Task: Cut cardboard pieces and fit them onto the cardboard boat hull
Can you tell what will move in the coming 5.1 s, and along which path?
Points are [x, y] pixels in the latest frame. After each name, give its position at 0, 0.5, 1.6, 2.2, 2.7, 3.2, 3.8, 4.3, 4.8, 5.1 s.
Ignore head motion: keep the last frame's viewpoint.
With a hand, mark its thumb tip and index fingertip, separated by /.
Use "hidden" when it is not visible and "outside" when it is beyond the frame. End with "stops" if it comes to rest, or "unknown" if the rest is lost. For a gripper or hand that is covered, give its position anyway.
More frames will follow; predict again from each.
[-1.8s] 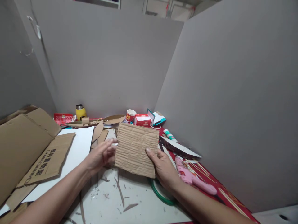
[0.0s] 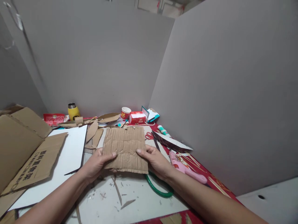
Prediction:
square corrugated cardboard piece: [125, 150] [124, 150] [90, 132] [99, 125] [110, 136] [92, 117] [120, 130] [113, 129] [100, 142] [104, 144]
green and orange handled scissors: [157, 184] [157, 184] [148, 172] [150, 132] [141, 128] [147, 126] [153, 123] [154, 131] [150, 151] [138, 131]
left hand: [119, 154]/[120, 151] [116, 148]/[117, 142] [95, 136]/[94, 138] [101, 136]/[100, 141] [91, 130]/[96, 128] [84, 131]/[88, 119] [105, 148]/[114, 134] [91, 126]/[107, 141] [90, 133]/[95, 126] [95, 135]/[99, 127]
right hand: [139, 150]/[134, 149] [133, 159]/[128, 154] [169, 183]/[159, 174] [137, 140]/[136, 136] [127, 133]/[132, 132] [133, 125]/[132, 130] [136, 123]/[135, 117] [130, 137]/[133, 132] [127, 144]/[133, 144] [128, 131]/[129, 132]

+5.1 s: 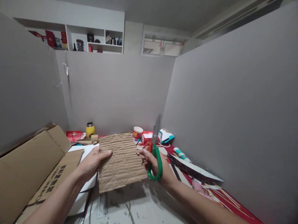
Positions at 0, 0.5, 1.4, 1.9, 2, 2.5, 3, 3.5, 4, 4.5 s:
square corrugated cardboard piece: [121, 161] [127, 168] [128, 162] [127, 162] [126, 161] [109, 143] [98, 133] [96, 129] [101, 135] [101, 135]
green and orange handled scissors: [154, 149] [151, 151] [153, 152] [152, 152] [152, 152] [146, 157] [142, 164] [134, 169] [136, 167] [138, 167]
left hand: [114, 151]/[116, 144] [119, 156]/[121, 148] [122, 160]/[124, 154] [121, 160]/[123, 154] [119, 158]/[122, 154] [107, 146]/[106, 143] [98, 138]/[96, 135] [95, 135]/[92, 131] [100, 139]/[98, 134] [101, 139]/[98, 133]
right hand: [143, 150]/[144, 152] [140, 156]/[143, 156] [140, 156]/[144, 156] [140, 155]/[144, 157] [140, 155]/[143, 159] [138, 155]/[138, 164] [135, 165]/[132, 165] [130, 179]/[128, 173] [131, 174]/[128, 172] [133, 171]/[137, 178]

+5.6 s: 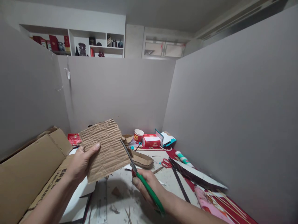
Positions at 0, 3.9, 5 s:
square corrugated cardboard piece: [104, 149] [92, 158] [116, 205]
green and orange handled scissors: [137, 174] [148, 178] [142, 171]
left hand: [101, 144]/[99, 137] [91, 148]/[95, 140] [114, 210]/[122, 197]
right hand: [132, 180]/[138, 185] [140, 193]/[135, 181] [131, 189]/[133, 180]

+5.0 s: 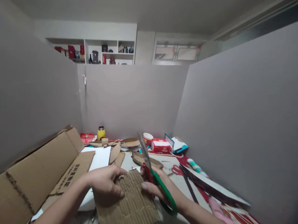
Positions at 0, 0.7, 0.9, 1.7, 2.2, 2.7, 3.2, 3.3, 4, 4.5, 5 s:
square corrugated cardboard piece: [127, 199] [144, 154] [142, 155] [137, 165] [134, 165] [110, 139] [98, 132] [99, 132] [110, 138] stops
green and orange handled scissors: [151, 171] [176, 160] [175, 161] [172, 158] [172, 159] [156, 167] [144, 173] [144, 173] [147, 174] stops
left hand: [125, 203]/[132, 193] [121, 149]/[126, 148] [119, 154]/[127, 152] [130, 164]/[130, 168] [131, 162]/[133, 156] [109, 141]/[108, 135] [101, 134]/[99, 128] [103, 135]/[102, 129] [111, 138]/[110, 135] [112, 139]/[110, 132] [112, 139]/[109, 131]
right hand: [141, 186]/[142, 179] [159, 157]/[155, 150] [158, 157]/[155, 149] [155, 157]/[157, 158] [153, 159]/[156, 159] [146, 166]/[146, 170] [141, 184]/[142, 180] [141, 184]/[141, 180] [145, 180]/[144, 184] [145, 180]/[144, 185] [145, 179]/[148, 188]

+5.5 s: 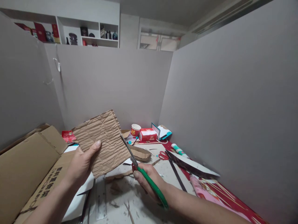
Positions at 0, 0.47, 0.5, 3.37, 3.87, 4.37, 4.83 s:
square corrugated cardboard piece: [101, 142] [108, 148] [108, 147] hidden [60, 112] [47, 115] [48, 119]
green and orange handled scissors: [137, 167] [139, 164] [140, 164] outside outside outside outside
long ragged cardboard strip: [118, 176] [118, 176] [118, 176] [118, 176] [118, 176] [118, 176] [107, 180]
short cardboard strip: hidden hidden hidden [142, 215] [142, 215] [139, 196] hidden
left hand: [101, 141]/[96, 130] [108, 146]/[104, 136] [108, 146]/[104, 135] unknown
right hand: [135, 174]/[134, 180] [135, 169]/[135, 176] [135, 169]/[135, 177] outside outside/[162, 222] [152, 202]/[155, 209] [112, 208]/[110, 181]

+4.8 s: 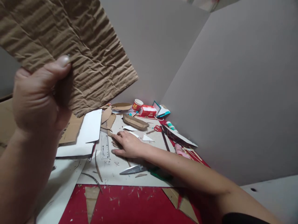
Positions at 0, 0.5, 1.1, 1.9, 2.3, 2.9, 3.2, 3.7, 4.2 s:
square corrugated cardboard piece: [70, 50] [95, 63] [117, 49] [116, 117] [111, 117] [103, 113] [104, 119] [104, 129] [104, 131]
green and orange handled scissors: [145, 169] [145, 169] [145, 169] [148, 168] [151, 151] [158, 155] stops
long ragged cardboard strip: [112, 134] [105, 167] hidden hidden hidden hidden hidden hidden hidden
thin curved cardboard sliver: [97, 166] [97, 166] outside hidden hidden hidden hidden hidden hidden
left hand: [59, 72]/[60, 58] [62, 63]/[66, 39] unknown
right hand: [114, 153]/[112, 137] [112, 168]/[106, 167] outside [139, 173]/[136, 170] [142, 153]/[139, 145] [102, 223]/[91, 208] [139, 135]/[147, 136] [137, 138]/[138, 135] [149, 137]/[148, 135]

